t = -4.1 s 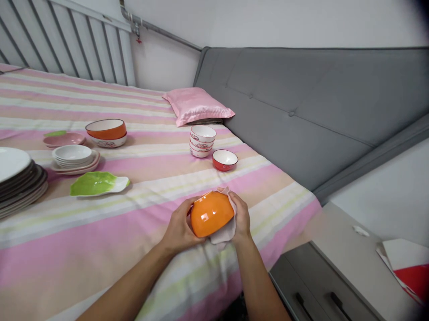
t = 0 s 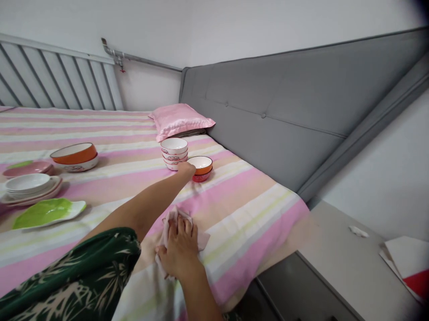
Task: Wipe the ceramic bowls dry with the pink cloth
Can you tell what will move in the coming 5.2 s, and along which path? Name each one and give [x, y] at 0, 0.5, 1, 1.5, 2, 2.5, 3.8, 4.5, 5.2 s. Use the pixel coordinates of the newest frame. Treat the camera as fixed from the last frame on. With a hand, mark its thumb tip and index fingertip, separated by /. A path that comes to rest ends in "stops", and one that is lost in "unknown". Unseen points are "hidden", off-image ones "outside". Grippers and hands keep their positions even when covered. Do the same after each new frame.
orange ceramic bowl: [74, 153] [74, 153] [74, 153] [74, 153] [78, 155] [77, 158] [157, 200] [154, 214] [167, 210]
pink cloth: [181, 227] [181, 228] [181, 231] [178, 238] [177, 236] [179, 231] [175, 245] [198, 229] [154, 230]
right hand: [159, 244]/[171, 219] [159, 244]/[171, 219] [157, 247]/[171, 221] [158, 249]/[170, 224] [159, 243]/[169, 222] [158, 240]/[169, 218] [169, 233]/[169, 220] [222, 206]/[219, 207] [138, 249]/[133, 235]

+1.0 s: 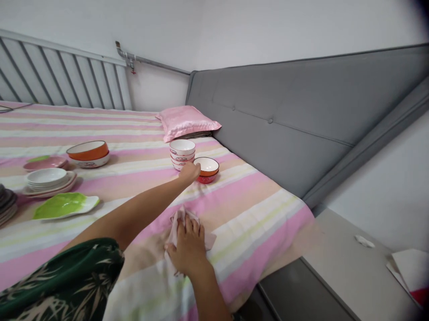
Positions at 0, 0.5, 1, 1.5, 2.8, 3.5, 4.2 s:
orange ceramic bowl: [88, 150] [88, 150] [91, 152] [90, 154] [168, 198] [165, 212] [178, 208]
pink cloth: [189, 229] [186, 236] [185, 234] [187, 229] [183, 243] [206, 229] [168, 226]
left hand: [199, 163]/[195, 163] [116, 160]/[104, 156] [95, 155]/[79, 148] [101, 163]/[95, 167] [167, 195]/[168, 201] [151, 205]/[161, 205] [168, 231]/[167, 234]
right hand: [167, 243]/[179, 219] [167, 245]/[178, 222] [167, 240]/[177, 220] [167, 237]/[177, 216] [178, 230]/[178, 218] [231, 207]/[226, 208] [153, 243]/[149, 230]

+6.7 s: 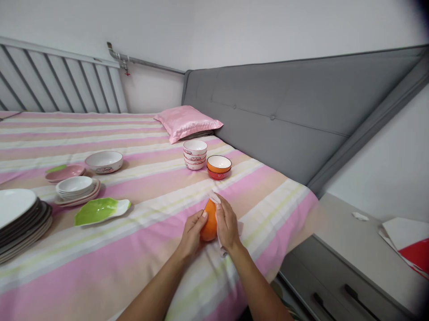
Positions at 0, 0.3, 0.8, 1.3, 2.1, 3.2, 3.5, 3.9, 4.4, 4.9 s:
orange ceramic bowl: [209, 221] [209, 221] [204, 228] [211, 219] [208, 220] [208, 217] [207, 217] [206, 216] [207, 213] [197, 224]
pink cloth: [221, 227] [221, 228] [211, 209] [223, 228] [221, 226] [221, 227] [220, 228] [220, 227] [219, 226] [203, 208]
left hand: [209, 213]/[214, 218] [208, 213]/[213, 218] [207, 211]/[209, 217] [211, 214]/[216, 220] [210, 225]/[213, 227] [211, 232]/[214, 225] [209, 232]/[212, 226] [208, 230]/[210, 222] [208, 227]/[209, 219] [206, 219]/[207, 208]
right hand: [220, 205]/[214, 191] [219, 204]/[213, 191] [208, 215]/[201, 199] [222, 199]/[213, 192] [220, 206]/[215, 191] [224, 202]/[217, 191] [223, 201]/[216, 192] [223, 199]/[216, 191] [222, 197]/[216, 189] [203, 206]/[196, 194]

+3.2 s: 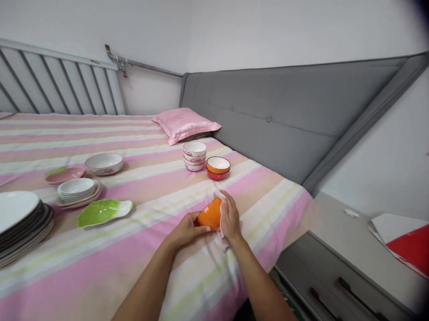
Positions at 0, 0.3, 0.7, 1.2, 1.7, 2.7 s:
orange ceramic bowl: [210, 215] [209, 215] [208, 214] [209, 211] [201, 222] [217, 218]
pink cloth: [223, 225] [221, 226] [221, 225] [221, 224] [206, 206] [231, 231]
left hand: [214, 229]/[216, 223] [212, 229]/[214, 223] [210, 227]/[212, 221] [211, 224]/[211, 217] [209, 216]/[210, 206] [214, 207]/[216, 212]
right hand: [225, 200]/[218, 191] [224, 200]/[217, 191] [224, 198]/[217, 190] [223, 196]/[217, 189] [206, 204]/[198, 194] [234, 198]/[216, 198]

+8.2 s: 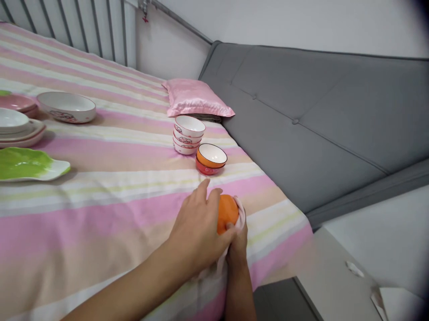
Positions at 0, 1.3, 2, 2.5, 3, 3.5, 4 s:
orange ceramic bowl: [226, 213] [217, 210] [211, 204] [216, 203] stops
pink cloth: [238, 217] [204, 251] [204, 248] [207, 245] stops
left hand: [231, 222]/[223, 194] [210, 225]/[228, 186] [198, 210]/[193, 189] [209, 208]/[204, 187] [208, 205]/[207, 181] stops
right hand: [229, 220]/[238, 199] [231, 210]/[230, 195] [237, 210]/[224, 202] [242, 212]/[230, 198] [242, 216]/[236, 199] [231, 216]/[239, 207] [229, 212]/[228, 208]

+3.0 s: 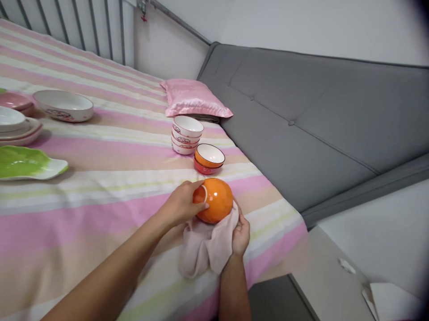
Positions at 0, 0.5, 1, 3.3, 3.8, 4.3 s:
orange ceramic bowl: [214, 201] [212, 200] [212, 200] [207, 192] [212, 200] [208, 196]
left hand: [206, 204]/[204, 181] [204, 202]/[204, 181] [204, 203]/[203, 182] [203, 190]/[194, 177] [209, 192]/[197, 188] [203, 184]/[193, 187]
right hand: [239, 214]/[234, 198] [229, 215]/[236, 206] [226, 211]/[226, 207] [215, 212]/[219, 205] [225, 213]/[225, 204] unknown

